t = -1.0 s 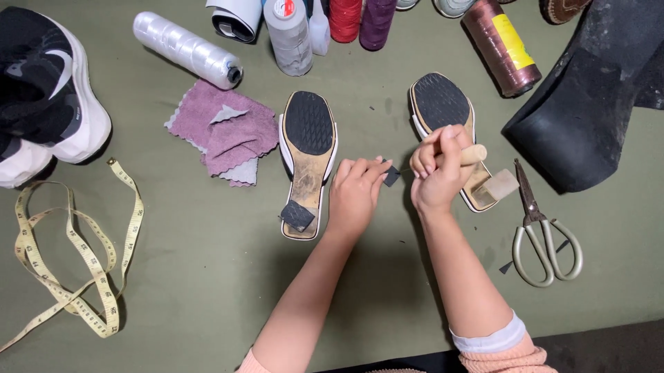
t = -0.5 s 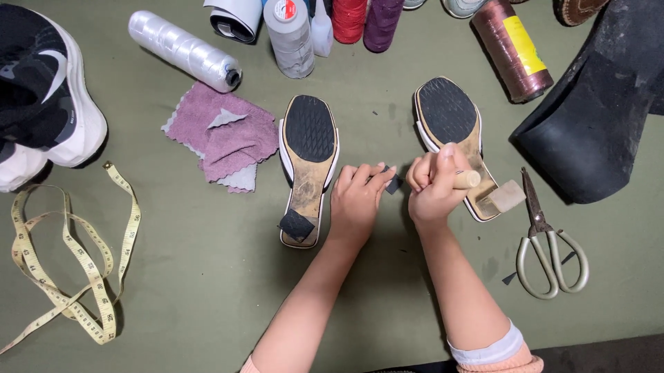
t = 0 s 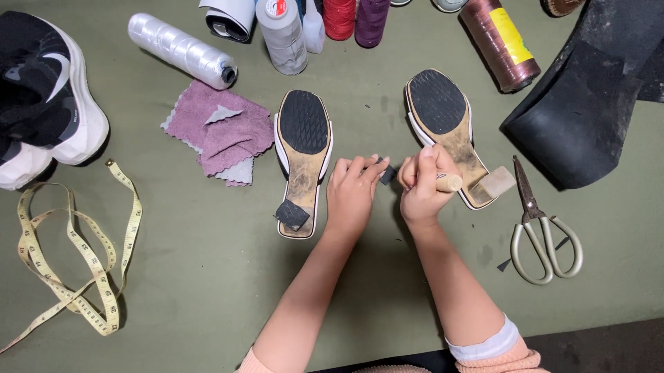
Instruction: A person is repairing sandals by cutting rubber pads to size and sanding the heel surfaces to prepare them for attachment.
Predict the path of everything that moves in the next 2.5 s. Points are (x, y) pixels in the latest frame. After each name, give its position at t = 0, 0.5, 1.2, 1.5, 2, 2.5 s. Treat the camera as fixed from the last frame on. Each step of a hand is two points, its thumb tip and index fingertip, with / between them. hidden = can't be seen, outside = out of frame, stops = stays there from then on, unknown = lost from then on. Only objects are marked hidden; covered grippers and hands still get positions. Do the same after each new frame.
wooden-handled tool: (446, 183) (443, 191) (470, 166) (455, 159) (455, 185) (477, 170)
left hand: (383, 172)/(387, 165) (383, 172)/(387, 166) (383, 173)/(387, 165) (382, 174)/(387, 165) (382, 171)/(387, 165) (370, 167)/(377, 151)
right hand: (430, 147)/(421, 176) (425, 152)/(416, 183) (451, 136)/(444, 160) (435, 129)/(428, 155) (436, 148)/(427, 174) (453, 141)/(450, 168)

